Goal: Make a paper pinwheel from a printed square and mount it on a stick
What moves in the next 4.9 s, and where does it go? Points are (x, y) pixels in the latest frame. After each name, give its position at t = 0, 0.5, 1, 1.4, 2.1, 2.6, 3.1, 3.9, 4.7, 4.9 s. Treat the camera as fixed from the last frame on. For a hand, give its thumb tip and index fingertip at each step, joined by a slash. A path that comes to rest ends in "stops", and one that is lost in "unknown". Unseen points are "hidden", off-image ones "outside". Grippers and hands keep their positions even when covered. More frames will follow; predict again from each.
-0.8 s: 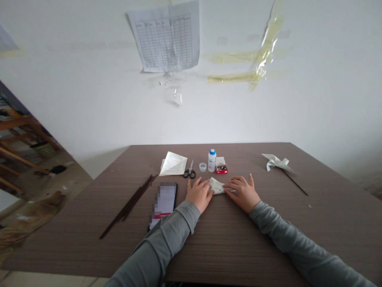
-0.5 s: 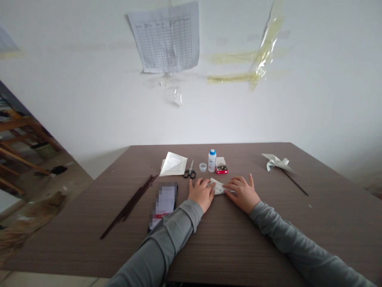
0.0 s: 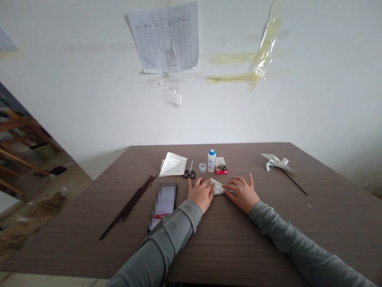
right hand: (225, 189)/(219, 187) (225, 188)/(218, 187) (226, 189)/(219, 188) (226, 189)/(219, 188) (221, 190)/(221, 189) (225, 190)/(226, 181) (232, 188)/(233, 179) (241, 190)/(233, 177) (223, 195)/(217, 187) (222, 195)/(217, 186)

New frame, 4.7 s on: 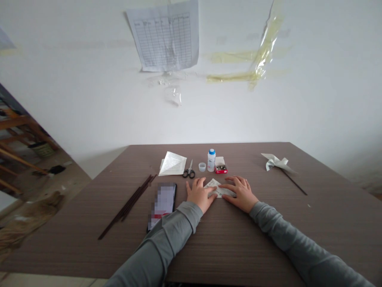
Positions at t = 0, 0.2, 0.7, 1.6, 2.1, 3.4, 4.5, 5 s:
left hand: (213, 195)/(217, 190) (214, 196)/(216, 189) (212, 197)/(213, 190) (197, 198)/(201, 195) (192, 199)/(196, 193) (210, 196)/(209, 190) (193, 196)/(199, 189) (207, 196)/(210, 192)
right hand: (222, 195)/(217, 187) (221, 195)/(217, 186) (220, 196)/(216, 185) (221, 196)/(217, 185) (222, 195)/(218, 185) (221, 195)/(218, 185) (238, 195)/(233, 191) (225, 192)/(221, 187)

